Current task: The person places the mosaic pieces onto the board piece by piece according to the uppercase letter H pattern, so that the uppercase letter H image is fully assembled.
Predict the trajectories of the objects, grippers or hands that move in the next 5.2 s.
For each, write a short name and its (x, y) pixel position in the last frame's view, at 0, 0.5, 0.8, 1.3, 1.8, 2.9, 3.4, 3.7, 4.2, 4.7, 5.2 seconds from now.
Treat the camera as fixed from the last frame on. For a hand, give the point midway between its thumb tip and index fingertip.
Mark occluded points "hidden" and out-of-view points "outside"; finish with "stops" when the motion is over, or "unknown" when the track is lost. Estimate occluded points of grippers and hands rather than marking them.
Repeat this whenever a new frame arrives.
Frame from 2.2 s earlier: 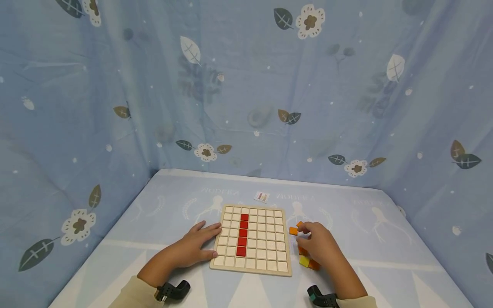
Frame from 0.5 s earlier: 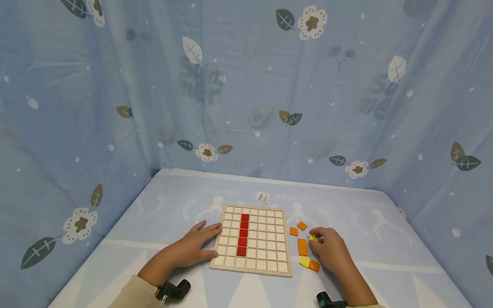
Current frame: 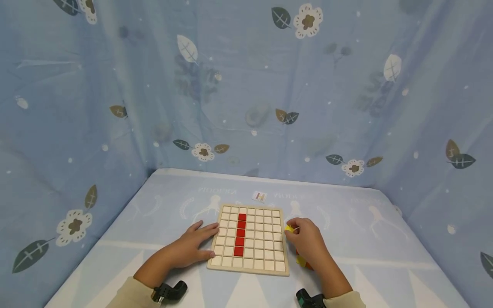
yellow square tile: (290, 228) (266, 228) (255, 230) (250, 232) stops
yellow square tile: (301, 261) (301, 261) (301, 261) (301, 261) (301, 261) hidden (302, 260) (302, 262) (302, 261) (297, 256) (278, 238)
right hand: (284, 229) (260, 229) (248, 231) (245, 234) (245, 233) (282, 248) (295, 264) (297, 267) (298, 266) (294, 262) (273, 242)

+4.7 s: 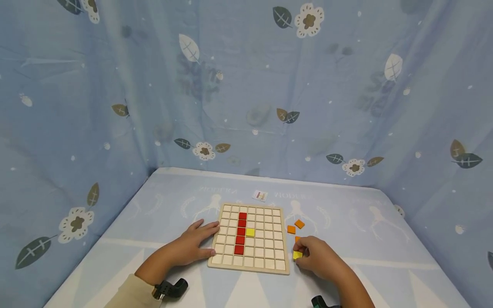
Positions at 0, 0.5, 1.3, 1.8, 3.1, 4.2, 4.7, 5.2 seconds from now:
yellow square tile: (297, 255) (278, 236) (260, 231) stops
orange square tile: (300, 224) (300, 224) (300, 224) (300, 224) (299, 223) (283, 215) (270, 215) (268, 217)
right hand: (294, 260) (273, 240) (254, 233) (255, 232) (297, 225) (279, 216) (267, 214) (267, 216)

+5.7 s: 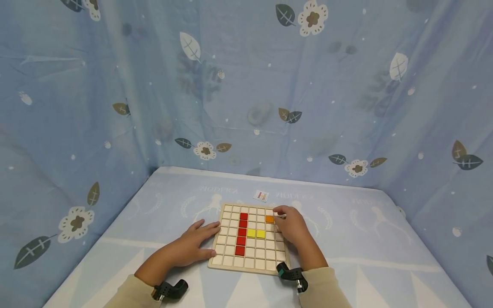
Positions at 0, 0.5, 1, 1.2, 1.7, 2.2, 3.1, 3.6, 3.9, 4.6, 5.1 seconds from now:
orange square tile: (293, 230) (293, 230) (293, 228) (292, 229) (292, 225) (275, 222) (269, 226) stops
right hand: (272, 214) (288, 223) (289, 231) (289, 231) (287, 227) (270, 223) (270, 225) (291, 240) (294, 247) (297, 244) (297, 244)

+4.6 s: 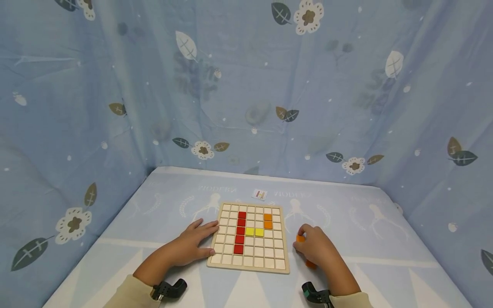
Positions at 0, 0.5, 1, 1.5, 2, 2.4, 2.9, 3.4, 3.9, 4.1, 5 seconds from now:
orange square tile: (300, 239) (300, 239) (293, 231) (269, 229) stops
right hand: (295, 242) (295, 242) (286, 233) (264, 231) (263, 233) (263, 234) (268, 232) (294, 245) (299, 253) (299, 252) (293, 248)

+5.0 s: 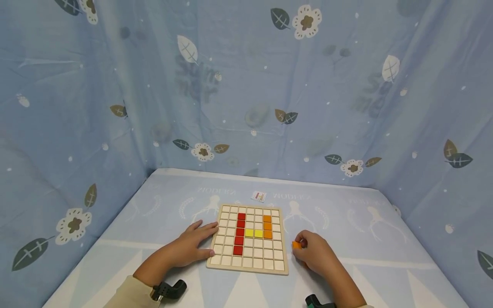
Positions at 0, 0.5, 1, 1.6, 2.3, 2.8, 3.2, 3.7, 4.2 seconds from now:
orange square tile: (297, 246) (275, 238) (268, 240) stops
orange square tile: (311, 264) (311, 264) (311, 264) (311, 264) (311, 264) (311, 265) (311, 265) (311, 265) (300, 257)
right hand: (292, 249) (271, 240) (264, 244) (264, 245) (291, 256) (301, 267) (305, 269) (306, 269) (294, 260)

